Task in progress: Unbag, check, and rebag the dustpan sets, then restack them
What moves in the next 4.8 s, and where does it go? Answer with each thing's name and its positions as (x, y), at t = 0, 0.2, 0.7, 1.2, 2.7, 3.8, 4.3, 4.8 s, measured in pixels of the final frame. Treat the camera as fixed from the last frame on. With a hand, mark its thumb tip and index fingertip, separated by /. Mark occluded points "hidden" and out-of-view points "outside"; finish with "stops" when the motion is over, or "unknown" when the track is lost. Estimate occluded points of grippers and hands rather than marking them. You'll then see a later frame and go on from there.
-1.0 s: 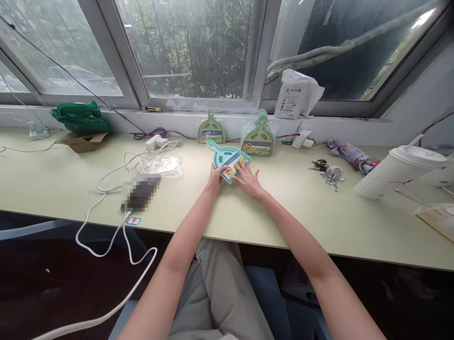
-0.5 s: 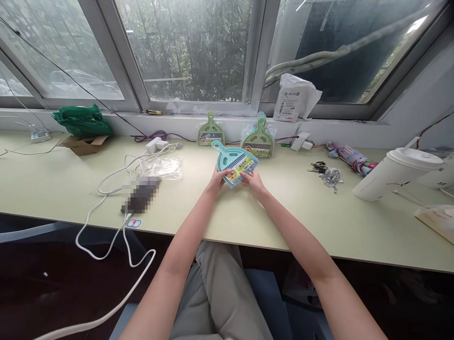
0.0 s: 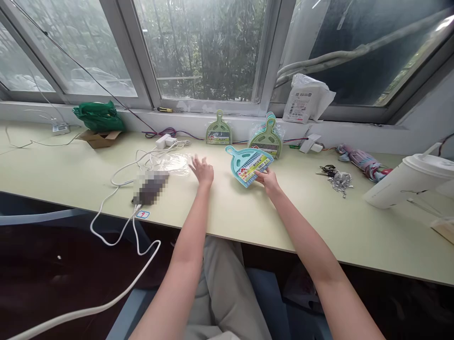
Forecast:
light blue dustpan and brush set: (250, 164) (252, 165) (253, 165) (252, 166) (240, 170) (247, 159) (252, 155) (253, 154)
clear plastic bag: (171, 164) (187, 162) (221, 166) (214, 167) (212, 161) (235, 145) (246, 147) (251, 148)
left hand: (210, 166)/(207, 159) (205, 172)/(204, 162) (214, 164)/(216, 160) (208, 166)/(213, 162) (221, 168)/(228, 166) (233, 160)/(240, 163) (237, 160)/(244, 159) (246, 165)/(242, 161)
right hand: (255, 171)/(258, 167) (257, 172)/(260, 168) (258, 170)/(261, 167) (257, 171)/(260, 167) (244, 175)/(246, 171) (251, 167)/(253, 164) (255, 164)/(258, 162) (254, 166)/(259, 163)

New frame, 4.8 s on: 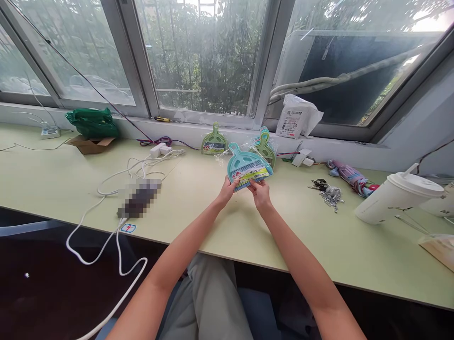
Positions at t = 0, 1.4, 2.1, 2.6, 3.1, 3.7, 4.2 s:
light blue dustpan and brush set: (248, 167) (244, 171) (236, 177) (242, 181) (254, 169) (258, 156) (258, 156)
clear plastic bag: (245, 162) (244, 168) (235, 175) (241, 178) (254, 166) (258, 153) (258, 153)
right hand: (249, 179)/(254, 176) (247, 178)/(248, 178) (255, 181)/(251, 179) (254, 185)/(257, 175) (268, 178)/(269, 174) (269, 165)/(275, 155) (269, 165)/(278, 155)

